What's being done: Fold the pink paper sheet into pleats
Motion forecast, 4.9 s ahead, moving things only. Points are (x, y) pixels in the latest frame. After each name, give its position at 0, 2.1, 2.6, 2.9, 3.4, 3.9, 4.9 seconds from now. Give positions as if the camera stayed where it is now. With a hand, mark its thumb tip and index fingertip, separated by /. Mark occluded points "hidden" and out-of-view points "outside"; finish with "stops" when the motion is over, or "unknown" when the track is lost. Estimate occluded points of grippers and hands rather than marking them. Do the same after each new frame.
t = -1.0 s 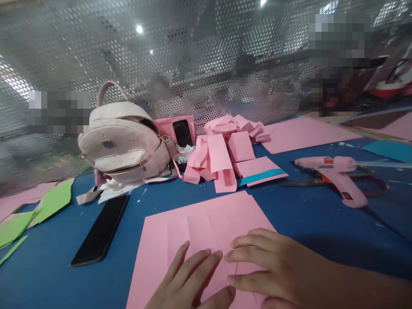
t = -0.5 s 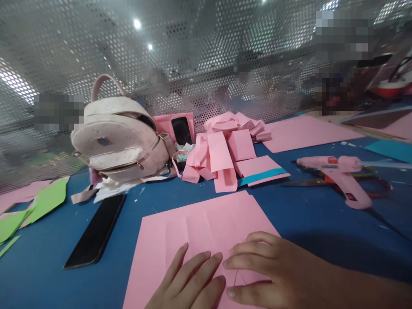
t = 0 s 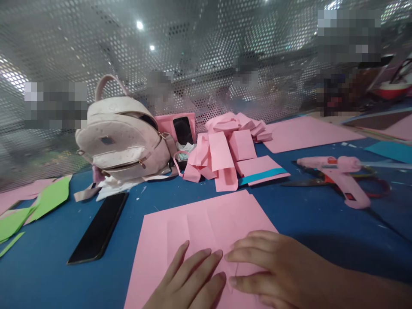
pleated pink paper sheet: (207, 247) (208, 245) (208, 246) (212, 254) (221, 275) (226, 294) outside
left hand: (216, 306)/(223, 275) (219, 293)/(227, 269) (211, 285)/(227, 270) (218, 300)/(230, 274) outside/(245, 293) (237, 295)/(233, 308) outside
right hand: (259, 302)/(228, 288) (262, 302)/(228, 286) (263, 260)/(240, 257) (263, 253)/(244, 254) (264, 284)/(251, 272) (249, 286)/(249, 285) (243, 284)/(238, 280)

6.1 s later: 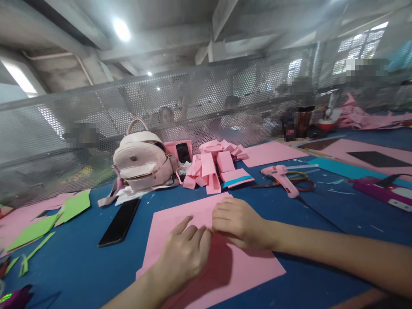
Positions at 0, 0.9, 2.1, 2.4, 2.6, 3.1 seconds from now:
left hand: (202, 234)/(207, 238) (197, 236)/(206, 230) (175, 272)/(190, 256) (179, 273)/(189, 263) (181, 264)/(190, 261) (190, 245)/(193, 250)
right hand: (214, 229)/(217, 233) (216, 229)/(219, 233) (233, 241)/(232, 240) (221, 238)/(223, 241) (209, 250)/(202, 253) (204, 252)/(204, 258)

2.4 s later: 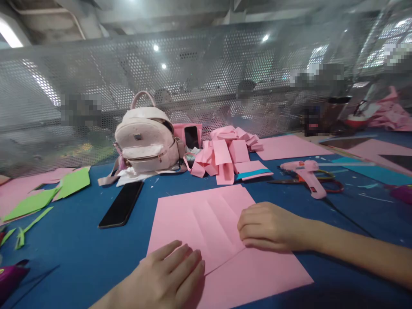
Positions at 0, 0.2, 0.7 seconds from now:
pleated pink paper sheet: (212, 233) (210, 232) (212, 224)
left hand: (196, 279)/(206, 265) (197, 266)/(206, 262) (206, 244)/(210, 249)
right hand: (245, 241)/(244, 243) (230, 252)/(220, 253) (222, 254)/(221, 258)

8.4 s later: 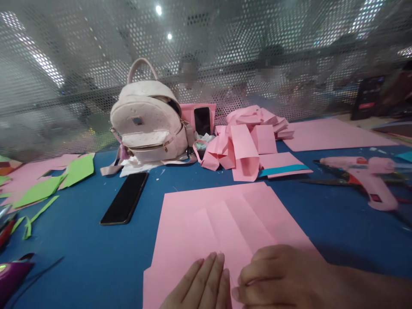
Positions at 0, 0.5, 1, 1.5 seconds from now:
pleated pink paper sheet: (233, 243) (235, 242) (237, 241) (238, 235)

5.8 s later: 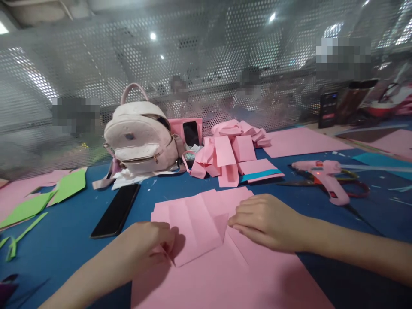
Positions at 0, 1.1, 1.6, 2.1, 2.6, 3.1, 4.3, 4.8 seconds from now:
pleated pink paper sheet: (203, 227) (215, 224) (214, 218) (216, 224) (217, 226) (216, 223) (215, 224) (212, 224)
right hand: (237, 225)/(233, 229) (230, 277)/(216, 267) (231, 271)/(211, 264) (234, 279)/(213, 267) (237, 278)/(215, 269) (236, 279)/(213, 266) (238, 283)/(213, 266) (236, 284)/(210, 265)

